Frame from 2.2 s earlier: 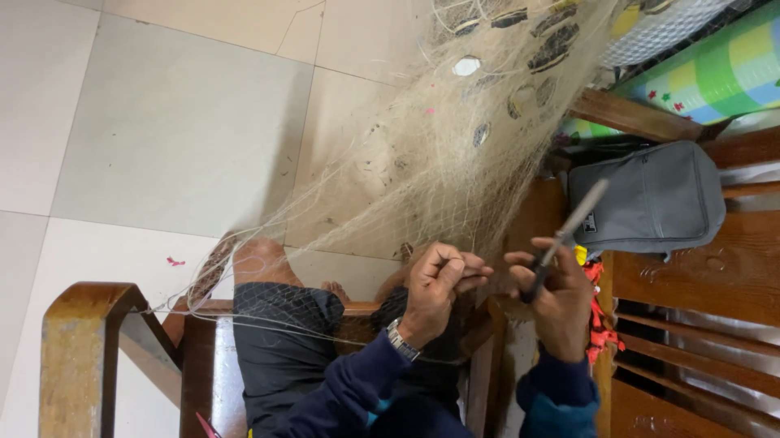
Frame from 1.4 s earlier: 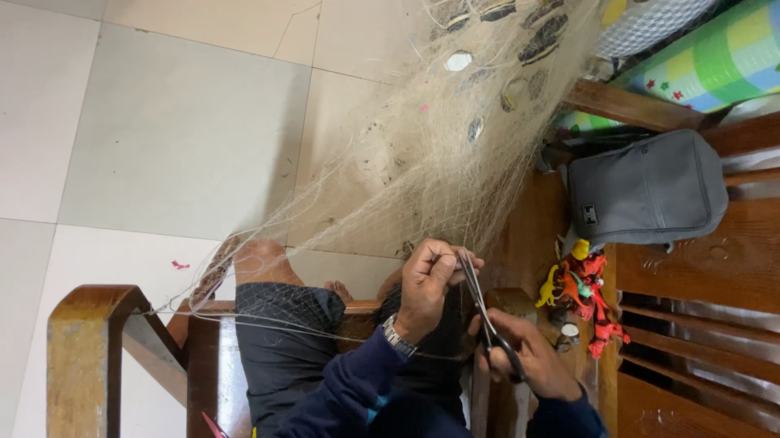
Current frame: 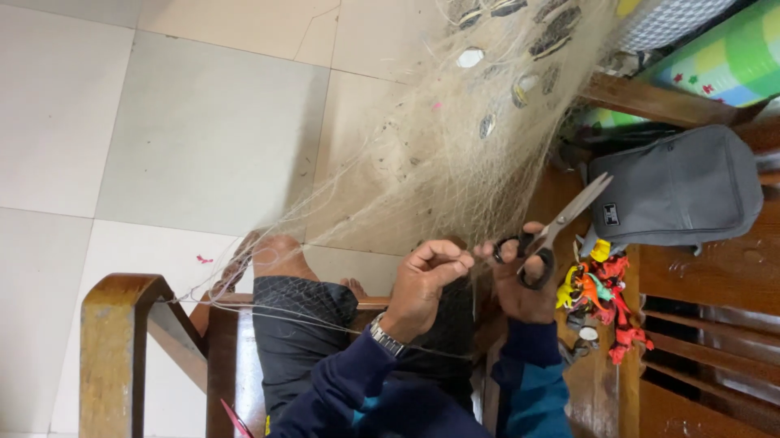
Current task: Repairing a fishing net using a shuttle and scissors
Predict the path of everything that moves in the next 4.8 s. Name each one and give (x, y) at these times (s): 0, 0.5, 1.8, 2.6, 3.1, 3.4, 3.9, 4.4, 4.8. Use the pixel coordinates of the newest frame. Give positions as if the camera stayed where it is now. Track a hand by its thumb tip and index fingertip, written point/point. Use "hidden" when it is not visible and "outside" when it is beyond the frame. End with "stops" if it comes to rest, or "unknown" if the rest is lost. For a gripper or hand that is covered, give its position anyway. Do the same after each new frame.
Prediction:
black-handled scissors: (552, 230) (575, 235) (560, 235) (530, 323) (510, 322) (502, 318) (497, 295) (504, 304) (529, 261)
left hand: (463, 265)/(456, 253) (466, 269)/(473, 254) (468, 271)/(472, 267) (459, 272)/(461, 282) (458, 270)/(459, 277) (454, 269)/(457, 275) (453, 272)/(456, 280) (455, 266)/(457, 273) (459, 272)/(464, 279)
right hand: (532, 261)/(528, 224) (554, 275)/(548, 235) (550, 268)/(540, 230) (533, 367)/(514, 333) (508, 372)/(506, 333) (503, 369)/(502, 331) (506, 340)/(509, 294) (508, 348)/(507, 313) (506, 301)/(503, 258)

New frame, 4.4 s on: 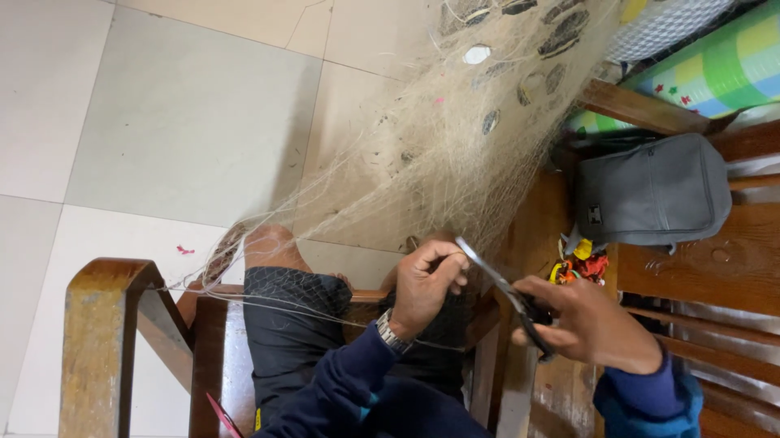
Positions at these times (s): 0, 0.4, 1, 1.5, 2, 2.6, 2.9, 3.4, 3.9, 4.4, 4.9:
black-handled scissors: (508, 293) (532, 252) (525, 251) (574, 271) (575, 268) (570, 269) (571, 272) (569, 270) (556, 270) (528, 258) (520, 255)
left hand: (461, 255)/(463, 262) (464, 262)/(468, 268) (465, 265)/(469, 267) (451, 263)/(465, 253) (390, 272)/(398, 273) (461, 265)/(476, 244) (468, 267)/(483, 251) (475, 266)/(483, 260) (482, 266)/(488, 261) (455, 263)/(462, 268) (440, 259)/(445, 270)
right hand: (512, 335)/(510, 302) (511, 289)/(505, 249) (493, 289)/(500, 245) (527, 303)/(544, 273) (532, 297)/(549, 271) (522, 302)/(543, 269) (522, 305)/(542, 270) (521, 305)/(541, 270) (508, 300)/(528, 267) (488, 287)/(504, 259) (481, 285)/(498, 255)

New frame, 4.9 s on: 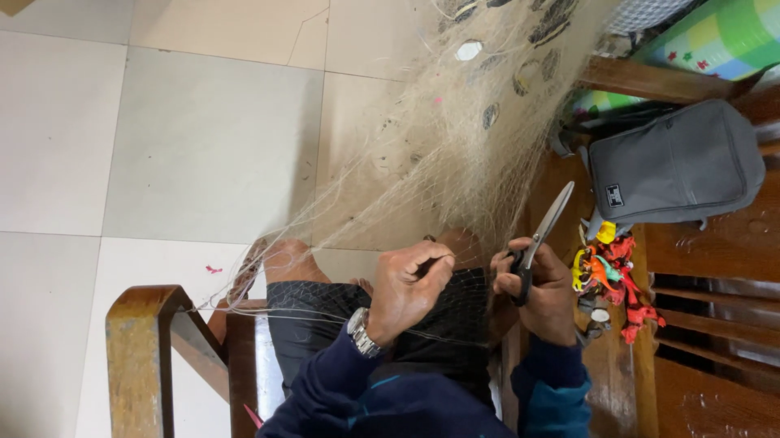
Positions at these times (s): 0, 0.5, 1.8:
black-handled scissors: (536, 243) (522, 238) (450, 294)
translucent fishing net with floats: (468, 140) (472, 139) (499, 138)
left hand: (451, 256)/(457, 266) (441, 253)/(447, 266) (441, 251)/(438, 261)
right hand: (499, 277)/(514, 245) (486, 268)/(505, 237) (442, 347)/(447, 312)

